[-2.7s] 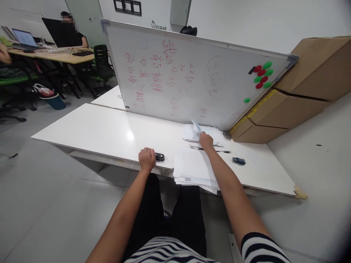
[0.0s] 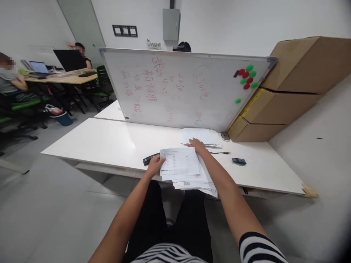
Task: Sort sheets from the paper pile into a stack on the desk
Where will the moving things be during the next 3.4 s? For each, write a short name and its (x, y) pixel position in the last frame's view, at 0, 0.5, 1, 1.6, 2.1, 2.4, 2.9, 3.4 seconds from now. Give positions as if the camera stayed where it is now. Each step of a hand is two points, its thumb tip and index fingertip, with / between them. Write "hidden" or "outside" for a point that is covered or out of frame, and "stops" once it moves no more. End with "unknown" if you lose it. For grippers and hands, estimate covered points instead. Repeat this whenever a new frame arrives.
bundle of printed forms: (179, 162) (178, 161) (195, 156) (195, 161) (198, 163) (184, 174) (179, 182) (178, 183)
black stapler: (151, 159) (151, 159) (151, 159) (151, 159) (154, 158) (154, 162) (152, 166) (152, 165)
left hand: (165, 158)/(165, 158) (164, 157)/(164, 158) (177, 156)/(177, 152) (183, 164)/(183, 162) (159, 158)/(157, 152) (156, 166)/(154, 162) (154, 171)/(153, 166) (154, 171)/(152, 165)
right hand: (187, 142)/(188, 140) (198, 161)/(198, 155) (213, 161)/(216, 152) (208, 169)/(205, 163) (209, 174)/(208, 168) (197, 183)/(197, 177) (190, 190)/(190, 182) (191, 191)/(190, 185)

